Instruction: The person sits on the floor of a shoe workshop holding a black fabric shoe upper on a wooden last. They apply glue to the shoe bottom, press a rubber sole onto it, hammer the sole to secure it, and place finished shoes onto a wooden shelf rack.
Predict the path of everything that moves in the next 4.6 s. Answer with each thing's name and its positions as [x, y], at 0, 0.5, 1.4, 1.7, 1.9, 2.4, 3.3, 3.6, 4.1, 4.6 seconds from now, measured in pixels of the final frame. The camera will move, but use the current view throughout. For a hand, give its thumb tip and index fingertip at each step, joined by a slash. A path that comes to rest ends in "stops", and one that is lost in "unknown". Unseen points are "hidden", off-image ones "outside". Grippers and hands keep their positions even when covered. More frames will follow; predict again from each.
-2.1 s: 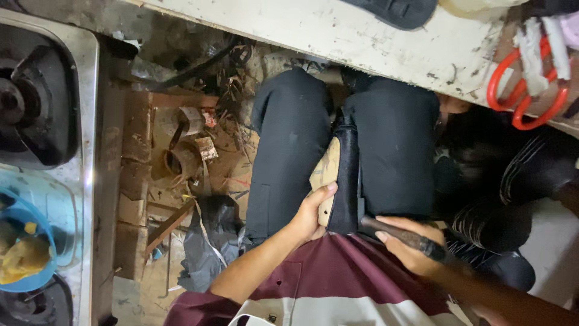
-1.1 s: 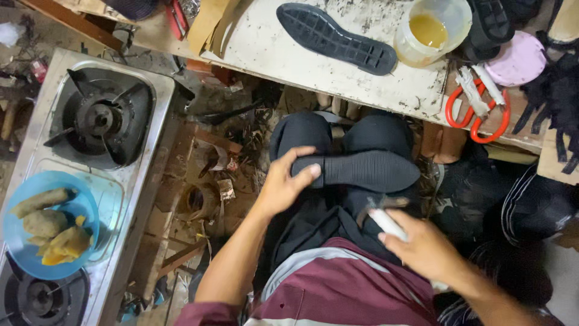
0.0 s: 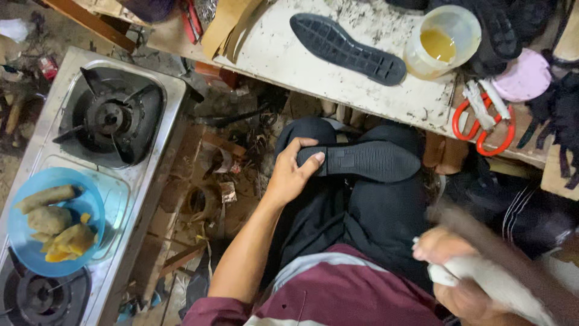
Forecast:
hammer with white wrapped handle: [493, 281] [403, 205] [402, 184] [564, 293] [433, 192] [465, 239] [562, 257] [519, 241] [404, 205] [519, 283]
left hand: [321, 156]/[314, 145] [317, 156]/[311, 145] [328, 167]/[317, 143] [344, 155]/[357, 126] [342, 154]/[356, 124] [340, 156]/[353, 126] [339, 161]/[352, 127] [338, 159]/[352, 128] [325, 182]/[336, 128] [324, 178]/[308, 135]
right hand: [415, 244]/[405, 236] [388, 217]/[397, 209] [390, 200]/[401, 192] [450, 219]/[443, 210] [418, 211]/[426, 201] [425, 239]/[423, 229] [488, 228]/[479, 216] [466, 231]/[467, 215] [388, 220]/[396, 211] [442, 251]/[435, 235]

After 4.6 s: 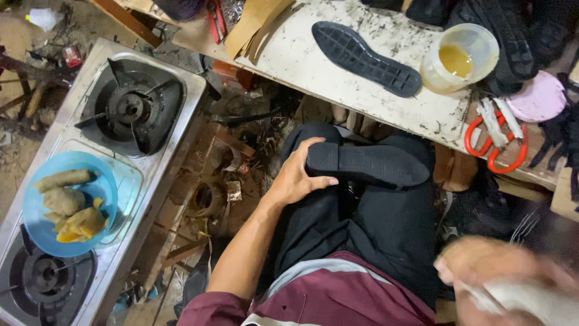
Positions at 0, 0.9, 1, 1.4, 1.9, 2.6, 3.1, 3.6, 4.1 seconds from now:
black shoe on wooden last: [365, 164] [364, 163] [364, 163] [349, 203] [352, 215] [359, 221] [355, 219] [354, 210] [375, 216]
hammer with white wrapped handle: [525, 299] [445, 157] [461, 151] [454, 138] stops
left hand: [333, 183]/[321, 139] [332, 170]/[322, 134] [335, 170]/[324, 137] [332, 197]/[335, 148] [356, 207]/[361, 167] [368, 215]/[366, 170] [362, 212]/[363, 170] [325, 168]/[329, 152] [336, 183]/[342, 154]
right hand: [448, 262]/[442, 246] [428, 178]/[443, 165] [447, 166]/[466, 149] [450, 159]/[469, 141] [399, 180]/[406, 164] [382, 191]/[384, 181] [375, 204]/[377, 184] [387, 272]/[383, 211] [427, 272]/[418, 217]

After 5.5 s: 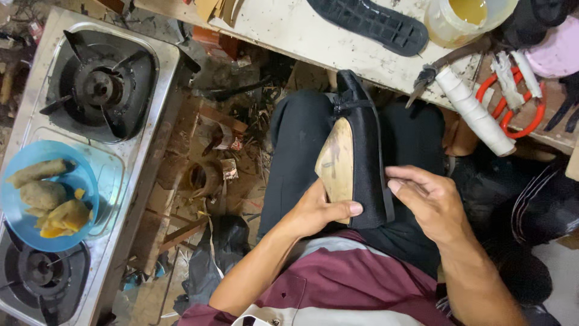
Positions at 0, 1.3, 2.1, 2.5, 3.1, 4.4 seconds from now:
black shoe on wooden last: [355, 154] [357, 157] [354, 153] [357, 157] [392, 176] [384, 146]
left hand: [358, 207]/[361, 178] [360, 209]/[365, 183] [353, 213]/[361, 186] [354, 219]/[362, 190] [343, 198]/[337, 136] [338, 152]/[309, 97]
right hand: [395, 187]/[389, 170] [391, 206]/[391, 184] [386, 202]/[386, 187] [385, 199]/[390, 187] [426, 195]/[434, 150] [436, 179]/[453, 139]

